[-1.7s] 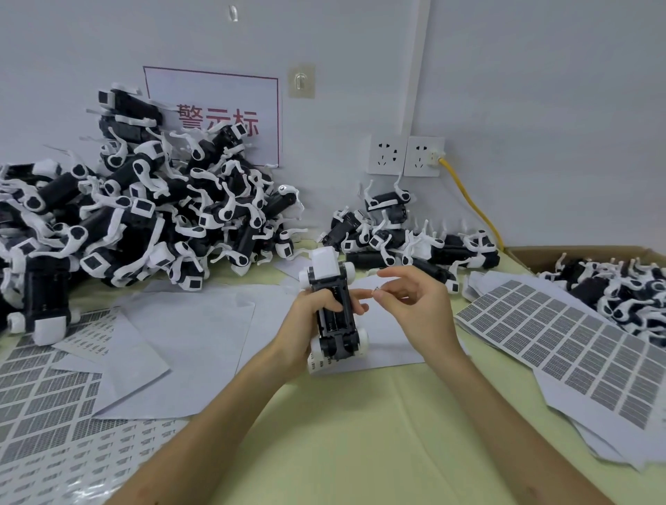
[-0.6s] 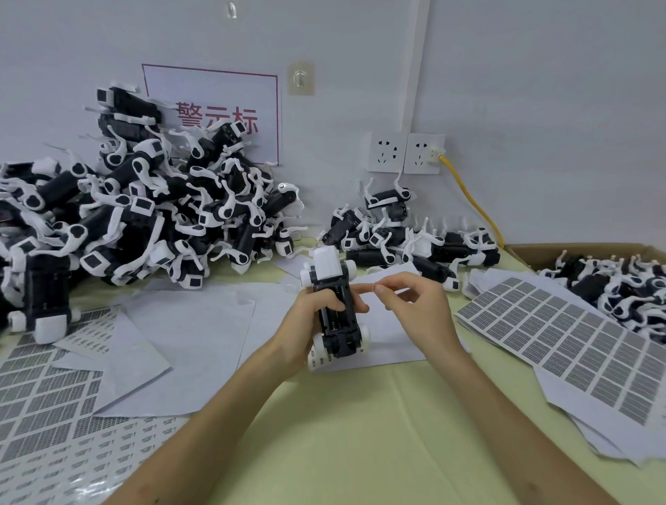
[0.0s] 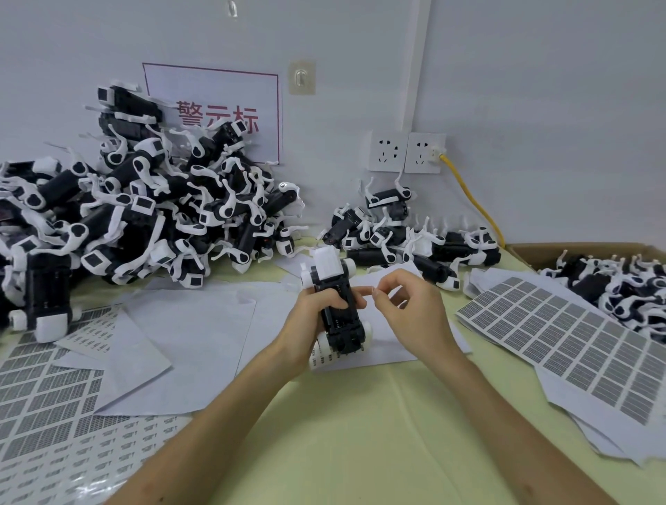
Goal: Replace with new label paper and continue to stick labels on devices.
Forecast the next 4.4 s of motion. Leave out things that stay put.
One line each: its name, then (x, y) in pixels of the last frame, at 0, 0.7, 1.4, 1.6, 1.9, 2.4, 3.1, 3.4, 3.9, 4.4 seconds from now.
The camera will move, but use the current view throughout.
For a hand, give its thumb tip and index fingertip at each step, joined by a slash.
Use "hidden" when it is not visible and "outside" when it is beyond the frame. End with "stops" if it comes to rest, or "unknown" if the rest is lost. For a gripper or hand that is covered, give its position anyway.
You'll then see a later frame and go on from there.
black and white robot dog toy: (336, 302) (329, 283) (377, 260) (378, 265) (370, 284) (345, 287) (349, 290) stops
left hand: (345, 306)/(362, 307) (312, 260)/(355, 275) (354, 284)/(367, 302) (320, 262)/(326, 287) (349, 277)/(361, 284) (357, 284)/(358, 292) (354, 288)/(359, 276) (357, 292)/(358, 277) (359, 297)/(361, 279) (359, 299)/(359, 282)
right hand: (374, 291)/(378, 297) (347, 308)/(369, 263) (391, 259)/(418, 246) (410, 252)/(424, 247) (402, 255)/(402, 254) (415, 254)/(405, 258) (369, 283)/(367, 291) stops

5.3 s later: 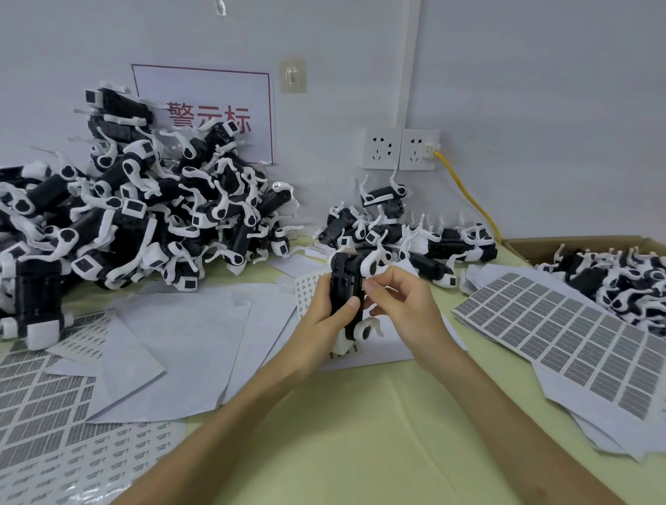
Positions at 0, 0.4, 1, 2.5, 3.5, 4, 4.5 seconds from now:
black and white robot dog toy: (347, 294) (342, 298) (343, 303) (385, 284) hidden hidden hidden
folded white label sheet: (333, 331) (333, 331) (333, 331) (333, 331) (329, 315) (328, 324) (328, 324)
left hand: (358, 298)/(356, 280) (353, 284)/(365, 290) (335, 283)/(365, 302) (294, 266)/(317, 280) (347, 312)/(349, 303) (351, 339)/(342, 308) (334, 331)/(330, 304)
right hand: (364, 283)/(366, 293) (350, 298)/(357, 299) (349, 305)/(356, 306) (416, 259)/(401, 273) (350, 298)/(342, 291) (227, 237)/(211, 183) (196, 203)/(188, 171)

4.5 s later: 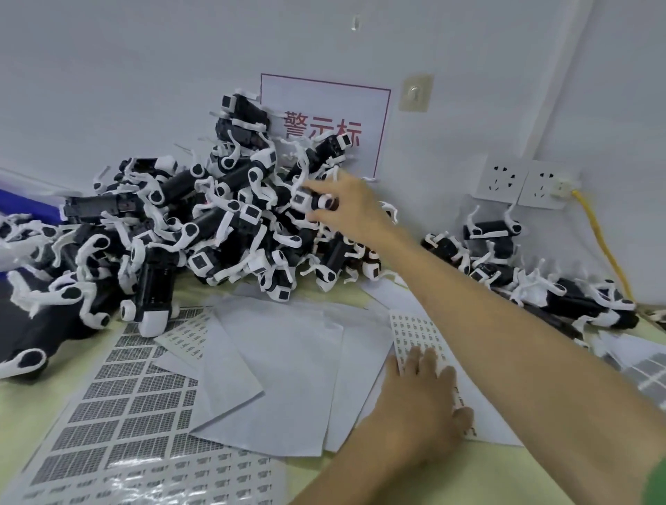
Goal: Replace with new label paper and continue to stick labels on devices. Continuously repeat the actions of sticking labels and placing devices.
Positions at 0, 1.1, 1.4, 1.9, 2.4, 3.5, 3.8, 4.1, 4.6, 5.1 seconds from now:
black and white robot dog toy: (315, 201) (494, 363) (468, 329) (479, 328) (485, 337) (490, 345) (430, 317) (387, 308) (409, 309) (419, 307)
folded white label sheet: (425, 349) (425, 349) (425, 349) (425, 349) (425, 349) (425, 349) (425, 349) (436, 370) (463, 372) (482, 397)
left hand: (455, 390)/(442, 352) (484, 331)/(484, 331) (447, 310)/(457, 317) (457, 308)/(448, 325) (466, 317)/(457, 307) (497, 360)/(473, 361) (457, 316)/(451, 326) (402, 291)/(412, 317) (425, 295)/(446, 325) (441, 299)/(452, 326)
right hand: (308, 214)/(305, 181) (515, 307)/(493, 319) (459, 354)/(467, 309) (489, 327)/(488, 304) (503, 331)/(481, 304) (528, 311)/(517, 297) (522, 312)/(505, 312) (447, 364)/(461, 343) (457, 363)/(465, 323) (463, 343)/(464, 321)

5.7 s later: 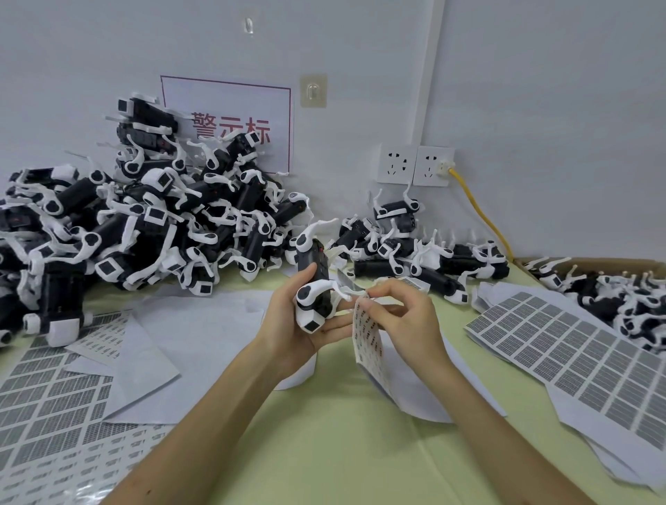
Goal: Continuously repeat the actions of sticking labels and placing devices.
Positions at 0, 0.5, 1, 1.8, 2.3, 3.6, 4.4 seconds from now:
black and white robot dog toy: (313, 277) (316, 279) (320, 280) (315, 279) (317, 280) (315, 275) (328, 281)
folded white label sheet: (375, 346) (379, 341) (375, 345) (382, 343) (381, 342) (358, 358) (358, 358)
left hand: (322, 268)/(350, 291) (327, 269)/(355, 289) (329, 274)/(355, 293) (322, 270)/(352, 291) (325, 270)/(356, 291) (327, 269)/(342, 291) (343, 277)/(355, 299)
right hand: (360, 301)/(366, 301) (362, 300)/(370, 299) (362, 305)/(371, 301) (364, 293)/(374, 285) (368, 295)/(377, 301) (372, 300)/(367, 297) (375, 292)/(371, 296)

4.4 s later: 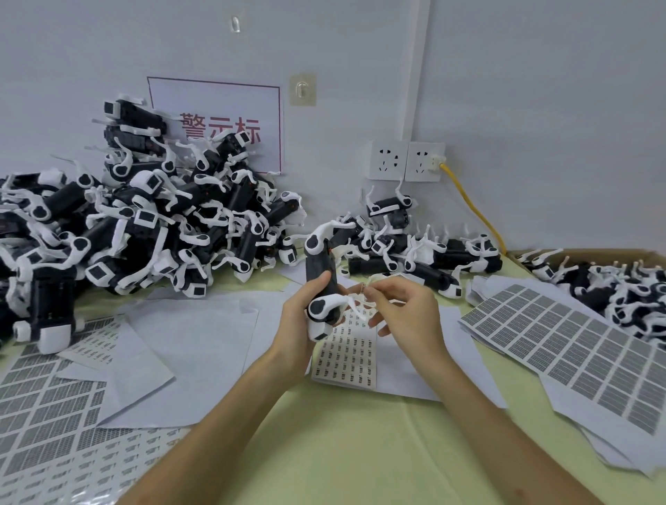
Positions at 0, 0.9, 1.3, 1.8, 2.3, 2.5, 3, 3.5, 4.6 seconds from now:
black and white robot dog toy: (321, 279) (332, 283) (344, 299) (347, 304) (346, 302) (346, 302) (346, 303) (346, 304) (353, 315)
left hand: (336, 275)/(348, 297) (351, 279)/(356, 303) (364, 301)/(362, 301) (366, 302)/(360, 296) (365, 308)/(354, 307) (365, 307)/(353, 306) (365, 309)/(352, 309) (365, 308)/(353, 309) (369, 331)/(385, 331)
right hand: (368, 289)/(365, 293) (366, 287)/(366, 290) (361, 287)/(358, 292) (359, 292)/(358, 301) (358, 291)/(357, 300) (359, 291)/(358, 299) (360, 292)/(359, 300) (358, 294)/(373, 313) (356, 303)/(378, 319)

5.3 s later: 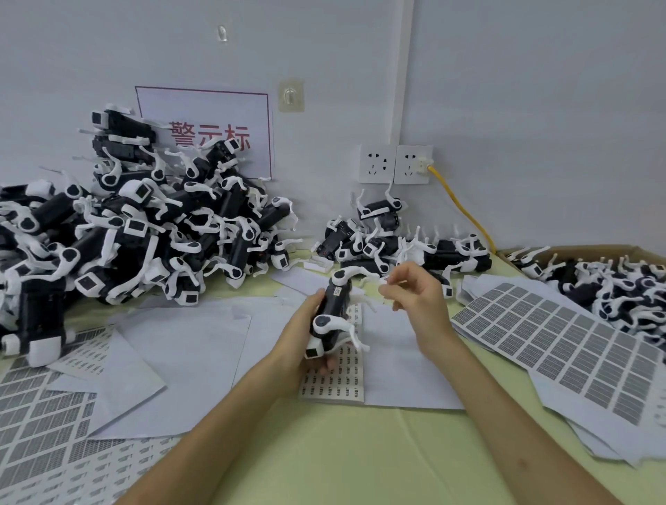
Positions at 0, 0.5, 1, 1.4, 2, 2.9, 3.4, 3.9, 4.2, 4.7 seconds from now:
black and white robot dog toy: (332, 309) (392, 278) hidden hidden hidden hidden hidden hidden hidden hidden
black and white robot dog toy: hidden hidden hidden hidden hidden hidden (308, 337) (334, 333) (342, 309) (367, 282)
large heap of black and white toys: (133, 233) (133, 233) (133, 233) (133, 233) (118, 232) (126, 258) (123, 271) (137, 273) stops
left hand: (329, 290)/(347, 328) (289, 283)/(324, 309) (325, 302)/(342, 324) (334, 308)/(335, 303) (108, 219)/(44, 191) (213, 254)/(208, 242) (285, 271)/(274, 248) (345, 335)/(347, 331) (359, 322)/(365, 307) (373, 307)/(357, 257)
right hand: (377, 291)/(386, 286) (417, 279)/(414, 276) (421, 283)/(416, 272) (354, 322)/(350, 300) (346, 340)/(345, 312) (347, 341)/(344, 314) (346, 342)/(345, 314) (349, 343)/(348, 324) (372, 301)/(362, 299) (375, 279)/(358, 278)

